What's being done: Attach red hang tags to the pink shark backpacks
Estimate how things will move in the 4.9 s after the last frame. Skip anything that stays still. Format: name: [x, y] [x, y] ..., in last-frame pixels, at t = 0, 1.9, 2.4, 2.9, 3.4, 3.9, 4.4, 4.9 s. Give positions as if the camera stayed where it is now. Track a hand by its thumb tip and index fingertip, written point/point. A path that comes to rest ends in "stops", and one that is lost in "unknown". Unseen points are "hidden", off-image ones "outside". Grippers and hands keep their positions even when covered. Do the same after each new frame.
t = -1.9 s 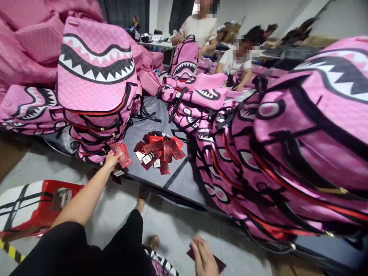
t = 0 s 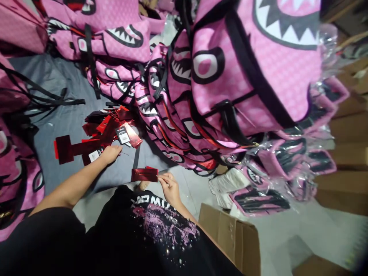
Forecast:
red hang tag: [144, 174] [152, 177] [162, 172] [177, 172] hidden hidden hidden hidden
left hand: [120, 153]/[121, 150] [167, 171]/[171, 170] [171, 168]/[176, 169] [175, 174]/[180, 167] [179, 172]/[179, 172] [182, 172]/[181, 172] [183, 173]/[184, 174] [181, 170]/[181, 172]
right hand: [159, 178]/[156, 178] [187, 168]/[184, 168] [186, 166]/[186, 167] [188, 171]/[190, 172] [184, 174]/[184, 173] [184, 172]/[186, 171] [184, 172]/[187, 172] [183, 168]/[185, 171]

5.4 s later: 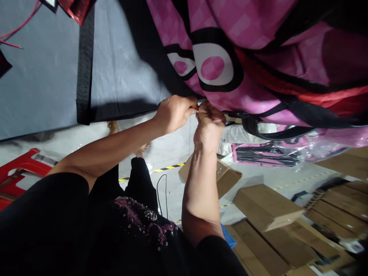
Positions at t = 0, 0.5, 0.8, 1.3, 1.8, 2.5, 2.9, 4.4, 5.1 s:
left hand: [194, 109]/[194, 111] [194, 109]/[196, 113] [194, 109]/[197, 107] [192, 110]/[193, 108] [190, 110]/[190, 111] [192, 112]/[189, 110] [188, 106]/[187, 104] unknown
right hand: [200, 104]/[202, 112] [199, 105]/[200, 112] [196, 106]/[202, 106] [194, 105]/[201, 104] [194, 102]/[199, 105] [194, 100]/[196, 105] [191, 99]/[195, 103] unknown

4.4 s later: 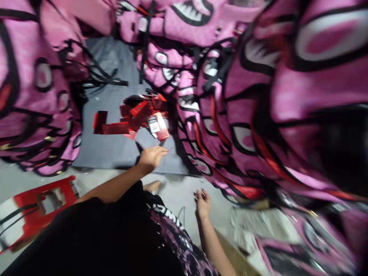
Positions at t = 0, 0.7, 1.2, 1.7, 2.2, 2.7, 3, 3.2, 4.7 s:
red hang tag with barcode card: [140, 151] hidden hidden [189, 193] hidden hidden hidden hidden hidden
left hand: [162, 152]/[164, 152] [194, 179]/[196, 181] [207, 185]/[209, 187] [201, 193]/[206, 184] [203, 190]/[207, 193] [208, 190]/[209, 192] [208, 190]/[208, 194] [208, 191]/[206, 193] [207, 191]/[205, 190]

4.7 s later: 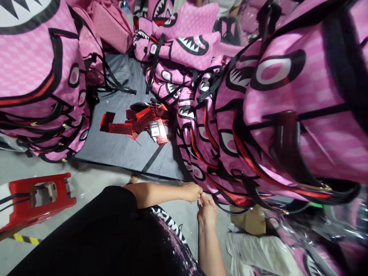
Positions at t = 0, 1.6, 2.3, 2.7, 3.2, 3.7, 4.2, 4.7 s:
red foil hang tag: [121, 128] [121, 128] [153, 164] [165, 155] [189, 171] [163, 165] [167, 162] [173, 166]
left hand: [200, 197]/[199, 196] [190, 187]/[197, 185] [161, 150]/[163, 151] [177, 151]/[177, 153] [182, 168]/[183, 169] [189, 172]/[190, 175] [194, 168]/[197, 171] [202, 176]/[203, 177]
right hand: [202, 194]/[203, 195] [202, 191]/[203, 193] [194, 193]/[197, 194] [198, 197]/[199, 198] [208, 174]/[213, 173] [206, 173]/[208, 175] [210, 174]/[211, 173] [215, 175]/[214, 177]

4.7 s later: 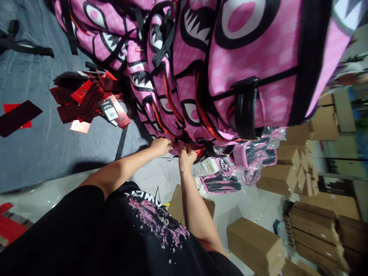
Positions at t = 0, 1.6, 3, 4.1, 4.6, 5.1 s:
left hand: [172, 147]/[173, 148] [172, 147]/[173, 149] [176, 157]/[177, 155] [171, 152]/[170, 150] [168, 151]/[169, 151] [167, 149]/[168, 148]
right hand: [182, 144]/[181, 145] [176, 143]/[175, 144] [179, 153]/[179, 152] [170, 149]/[174, 151] stops

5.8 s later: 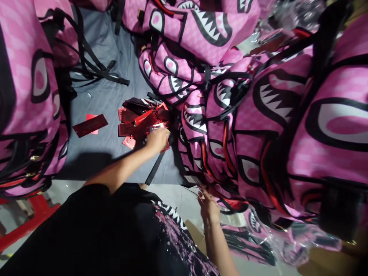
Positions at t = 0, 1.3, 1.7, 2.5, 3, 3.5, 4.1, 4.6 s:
red hang tag with barcode card: [159, 128] [153, 126] [169, 145] [197, 179] [199, 178] [201, 179] [204, 180] [215, 190]
left hand: [168, 136]/[171, 138] [155, 117]/[150, 121] [172, 164]/[171, 168] [200, 169]/[205, 170] [210, 161]/[209, 163] [219, 171]/[219, 174] [214, 175]/[216, 176] [220, 184]/[223, 185]

